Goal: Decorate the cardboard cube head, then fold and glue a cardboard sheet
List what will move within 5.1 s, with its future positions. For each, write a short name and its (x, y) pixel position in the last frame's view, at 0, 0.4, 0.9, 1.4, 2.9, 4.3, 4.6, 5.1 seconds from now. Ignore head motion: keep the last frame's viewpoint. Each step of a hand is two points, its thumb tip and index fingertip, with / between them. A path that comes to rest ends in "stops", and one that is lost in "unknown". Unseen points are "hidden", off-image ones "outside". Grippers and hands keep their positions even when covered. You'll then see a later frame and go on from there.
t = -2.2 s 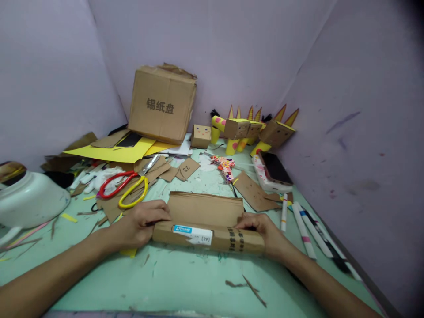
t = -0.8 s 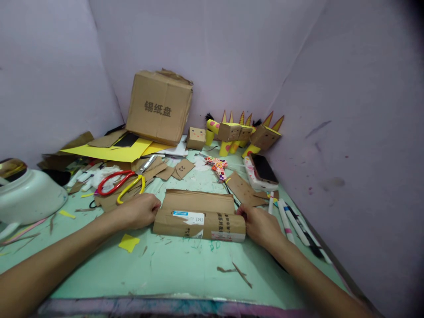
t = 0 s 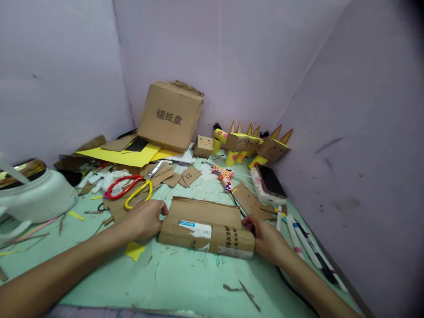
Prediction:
brown cardboard sheet with shipping label: (206, 228) (206, 227) (205, 228) (207, 250) (205, 237) (207, 226) (207, 228) (207, 217)
left hand: (159, 222)/(165, 216) (160, 223)/(166, 217) (163, 223)/(162, 224) (169, 221)/(168, 222) (171, 291)/(199, 279) (174, 257)/(182, 261) (181, 265)/(191, 267) (189, 253)/(194, 257)
right hand: (245, 239)/(241, 229) (245, 239)/(241, 230) (247, 235)/(241, 233) (223, 205)/(220, 198) (208, 293)/(197, 276) (232, 265)/(224, 263) (230, 264)/(212, 254) (216, 255)/(210, 254)

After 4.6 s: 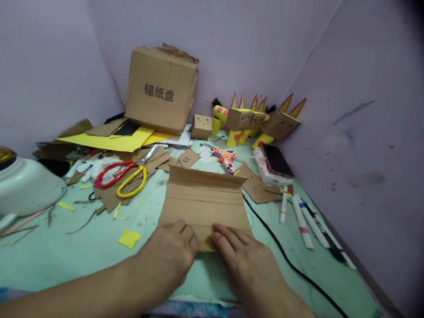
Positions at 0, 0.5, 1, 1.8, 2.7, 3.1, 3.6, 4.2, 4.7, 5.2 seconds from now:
brown cardboard sheet with shipping label: (205, 212) (205, 201) (202, 209) (205, 215) (211, 214) (210, 215) (264, 145) (180, 116) (204, 221) (200, 228)
left hand: (178, 251)/(189, 251) (186, 238)/(192, 242) (159, 247)/(177, 241) (160, 236)/(179, 227) (182, 223)/(185, 211) (184, 212)/(185, 214) (146, 198)/(142, 171) (154, 164)/(162, 124) (179, 275)/(205, 228) (222, 218)/(229, 194)
right hand: (231, 247)/(211, 238) (215, 238)/(209, 238) (236, 248)/(216, 241) (249, 242)/(235, 233) (238, 234)/(235, 221) (241, 225)/(238, 217) (270, 206)/(274, 181) (233, 173)/(237, 149) (217, 279)/(216, 225) (213, 263)/(205, 232)

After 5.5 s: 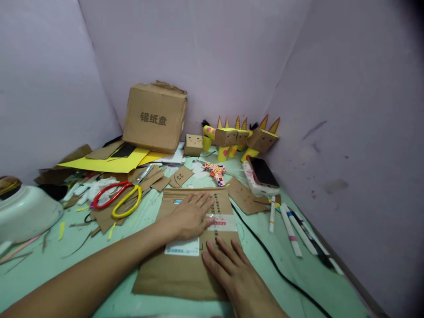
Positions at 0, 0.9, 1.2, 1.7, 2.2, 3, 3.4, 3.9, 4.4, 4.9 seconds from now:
brown cardboard sheet with shipping label: (193, 244) (194, 244) (195, 247) (195, 243) (197, 241) (199, 230) (196, 226) (198, 222) (196, 225) (200, 247)
left hand: (214, 218)/(214, 200) (204, 196)/(205, 187) (195, 223)/(204, 218) (163, 305)/(177, 279) (172, 292)/(181, 279) (179, 253)/(178, 264) (177, 254)/(177, 258) (180, 247)/(177, 243) (181, 250)/(178, 246) (156, 289)/(178, 278)
right hand: (207, 311)/(200, 255) outside/(202, 254) (206, 310)/(201, 254) (203, 304)/(199, 258) (198, 282)/(192, 289) (216, 256)/(219, 264) (213, 246)/(222, 254) (236, 264)/(225, 262) outside (240, 288)/(223, 259)

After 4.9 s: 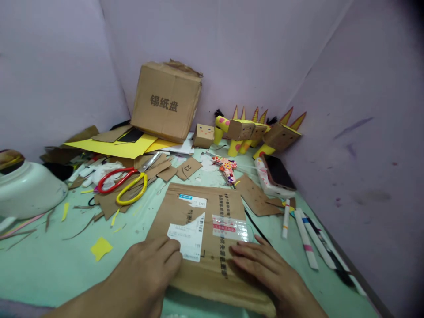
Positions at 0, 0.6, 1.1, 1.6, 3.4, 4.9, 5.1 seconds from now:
brown cardboard sheet with shipping label: (205, 243) (199, 247) (200, 248) (203, 231) (201, 259) (200, 238) (199, 240)
left hand: (158, 282)/(180, 273) (136, 280)/(170, 257) (143, 277)/(176, 258) (161, 240)/(173, 240) unknown
right hand: (246, 291)/(230, 259) (246, 287)/(226, 261) (221, 267)/(208, 271) (233, 263)/(224, 254) (248, 271)/(230, 267) (250, 240)/(230, 243) (246, 245)/(227, 246)

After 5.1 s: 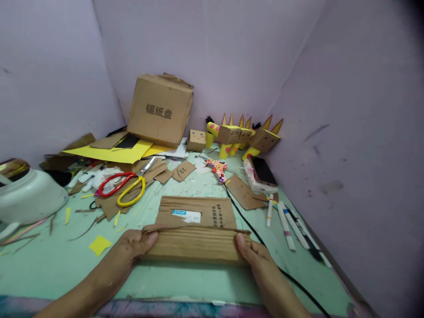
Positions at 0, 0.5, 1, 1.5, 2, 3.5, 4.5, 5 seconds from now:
brown cardboard sheet with shipping label: (196, 231) (196, 236) (196, 236) (197, 233) (197, 232) (195, 250) (201, 264) (202, 253)
left hand: (163, 232)/(167, 244) (161, 228)/(164, 244) (160, 230)/(162, 241) (144, 232)/(163, 228) (143, 233)/(166, 228) unknown
right hand: (235, 231)/(220, 236) (238, 233)/(227, 242) (260, 244)/(247, 232) (249, 250)/(233, 237) (245, 237)/(231, 234) (245, 273)/(230, 238) (251, 291)/(230, 273) (240, 268)/(229, 258)

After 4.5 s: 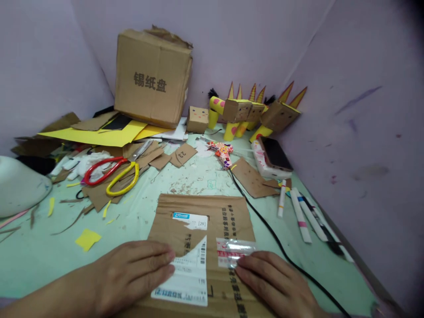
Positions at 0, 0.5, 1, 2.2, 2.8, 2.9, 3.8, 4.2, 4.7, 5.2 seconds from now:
brown cardboard sheet with shipping label: (201, 261) (203, 248) (202, 258) (206, 217) (204, 214) stops
left hand: (138, 283)/(174, 270) (164, 251)/(170, 244) (160, 255)/(170, 245) (171, 220)/(172, 211) (134, 222)/(160, 206) (137, 235)/(160, 215) (158, 235)/(167, 236) (164, 209)/(161, 213) (140, 221)/(159, 222) (141, 220)/(168, 215)
right hand: (260, 291)/(236, 271) (246, 266)/(234, 253) (245, 260)/(238, 262) (236, 228)/(233, 215) (263, 242)/(241, 219) (262, 255)/(238, 225) (242, 231)/(250, 252) (248, 221)/(239, 215) (264, 240)/(242, 229) (260, 227)/(240, 221)

